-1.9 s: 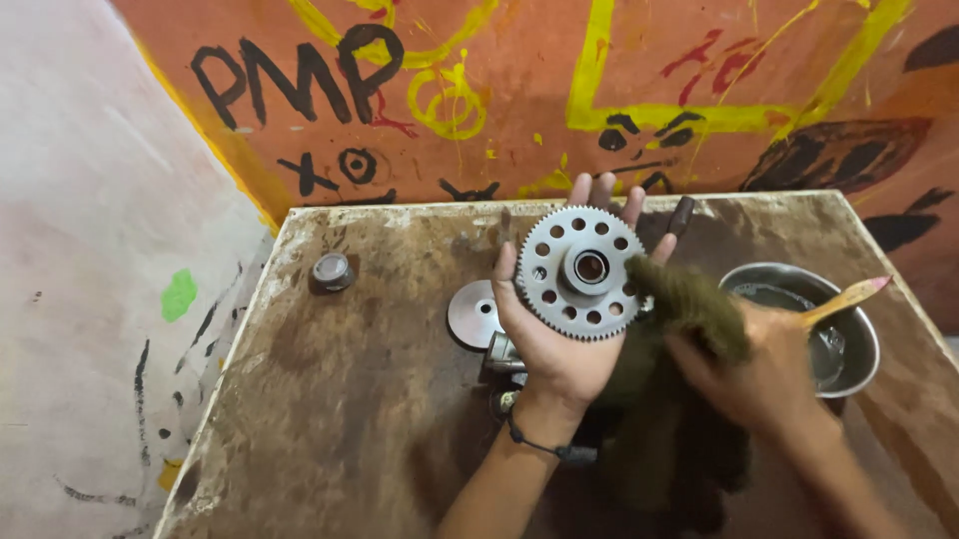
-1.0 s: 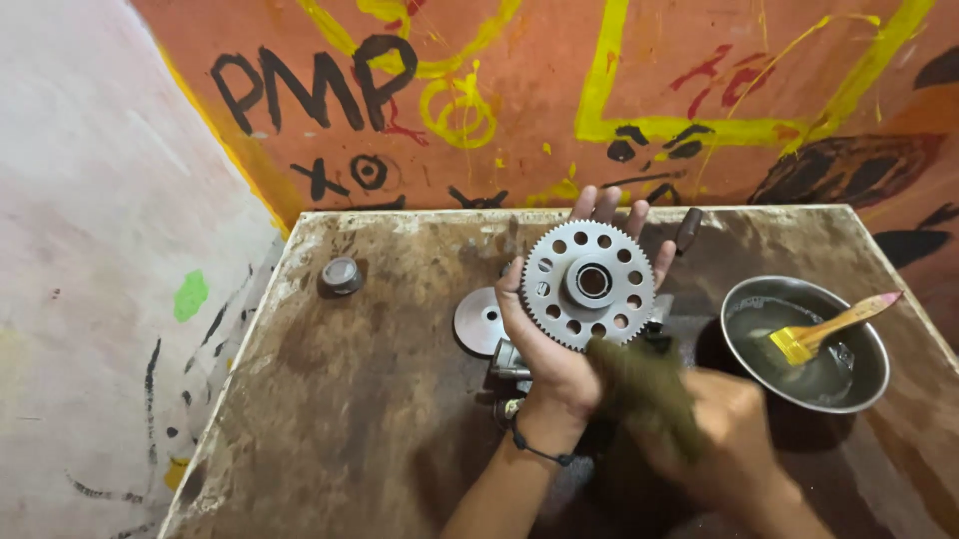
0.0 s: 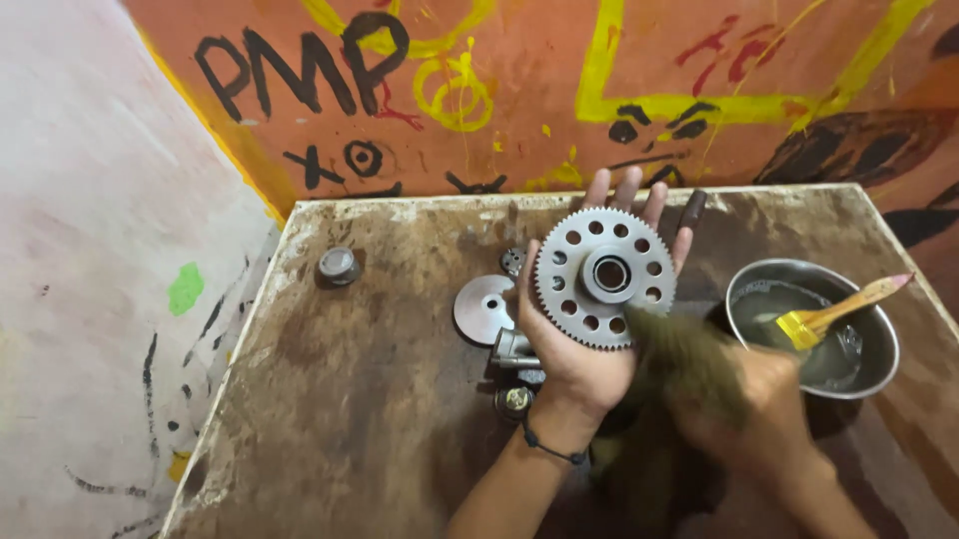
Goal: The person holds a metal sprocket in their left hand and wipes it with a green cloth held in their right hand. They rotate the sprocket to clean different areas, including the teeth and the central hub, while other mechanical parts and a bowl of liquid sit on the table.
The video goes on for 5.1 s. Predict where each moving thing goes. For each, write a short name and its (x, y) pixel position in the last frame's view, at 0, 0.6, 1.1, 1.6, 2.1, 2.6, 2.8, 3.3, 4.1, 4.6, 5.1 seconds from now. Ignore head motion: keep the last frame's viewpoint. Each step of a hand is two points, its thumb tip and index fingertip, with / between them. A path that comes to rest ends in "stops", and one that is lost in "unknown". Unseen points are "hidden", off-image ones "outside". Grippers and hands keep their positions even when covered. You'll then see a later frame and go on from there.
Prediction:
large silver sprocket with holes: (605, 277) (603, 282) (624, 284) (616, 277) (606, 281) (617, 281) (605, 282) (603, 282) (576, 272) (583, 272) (580, 281)
olive green cloth: (674, 386) (652, 414) (637, 375) (630, 366) (609, 383) (603, 340) (591, 367) (593, 366) (631, 381) (661, 389) (649, 412)
left hand: (526, 240)/(600, 169) (534, 234)/(611, 168) (560, 234)/(635, 176) (547, 232)/(617, 179) (544, 233)/(615, 176) (532, 242)/(604, 177) (526, 247)/(597, 172) (520, 242)/(596, 163) (461, 241)/(560, 165) (470, 229)/(579, 157) (474, 231)/(583, 166)
right hand: (671, 384)/(668, 354) (661, 401)/(653, 375) (637, 385)/(634, 359) (607, 396)/(626, 378) (592, 408)/(613, 385) (581, 376)/(609, 369) (563, 392)/(590, 362) (539, 388)/(594, 388) (597, 381)/(621, 346) (643, 372)/(648, 339) (638, 391)/(639, 368)

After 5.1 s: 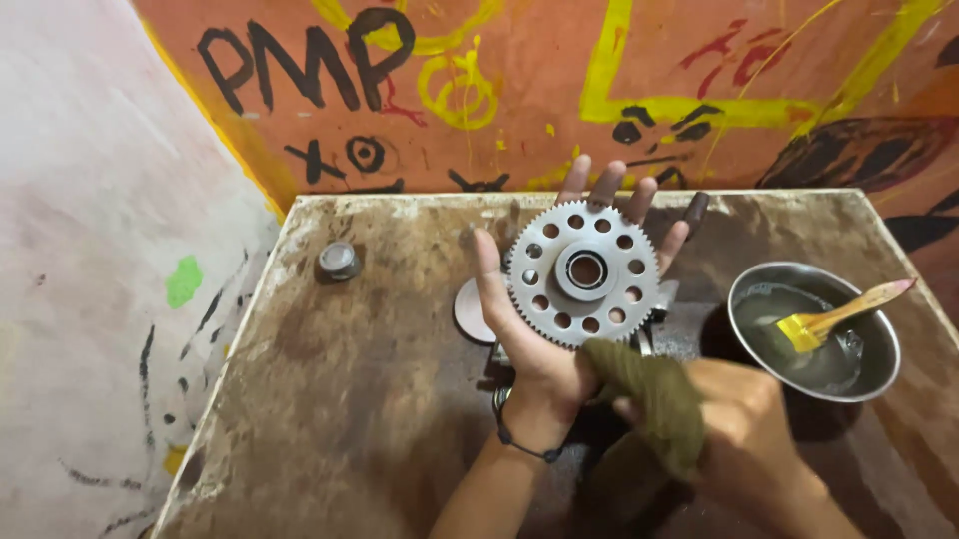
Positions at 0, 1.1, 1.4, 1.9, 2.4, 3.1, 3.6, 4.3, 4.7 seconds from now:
large silver sprocket with holes: (583, 274) (610, 281) (610, 284) (619, 288) (606, 272) (599, 281) (595, 282) (600, 285) (605, 279)
olive green cloth: (650, 407) (672, 355) (675, 341) (684, 344) (667, 363) (672, 396) (685, 361) (666, 343) (632, 346)
left hand: (475, 221)/(588, 154) (498, 226)/(625, 170) (506, 231)/(623, 165) (528, 221)/(653, 191) (491, 222)/(611, 166) (483, 228)/(610, 164) (479, 230)/(598, 160) (528, 222)/(628, 181) (526, 220)/(636, 177)
right hand: (639, 385)/(641, 362) (649, 325)/(649, 273) (650, 321)/(663, 287) (663, 299)/(673, 285) (634, 352)/(627, 315) (655, 375)/(646, 333) (672, 333)/(673, 299) (617, 270)/(627, 264) (613, 302)/(628, 298)

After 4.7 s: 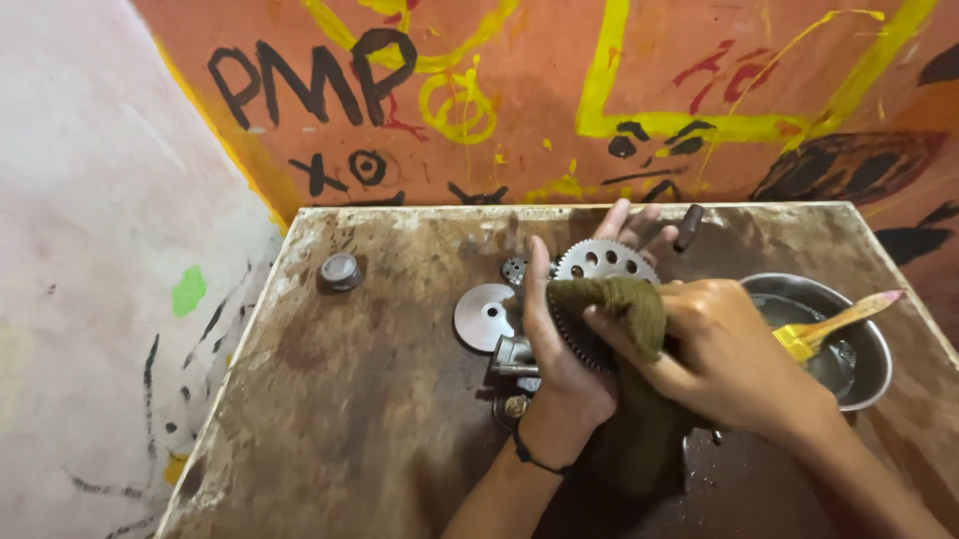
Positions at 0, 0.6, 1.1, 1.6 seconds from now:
olive green cloth: (629, 359) (626, 370) (599, 359) (626, 374)
left hand: (526, 236)/(632, 196) (506, 236)/(612, 188) (485, 246)/(582, 180) (483, 249)/(579, 186)
right hand: (611, 316)/(625, 312) (604, 351)/(594, 317) (599, 395)/(617, 380) (604, 385)/(612, 364)

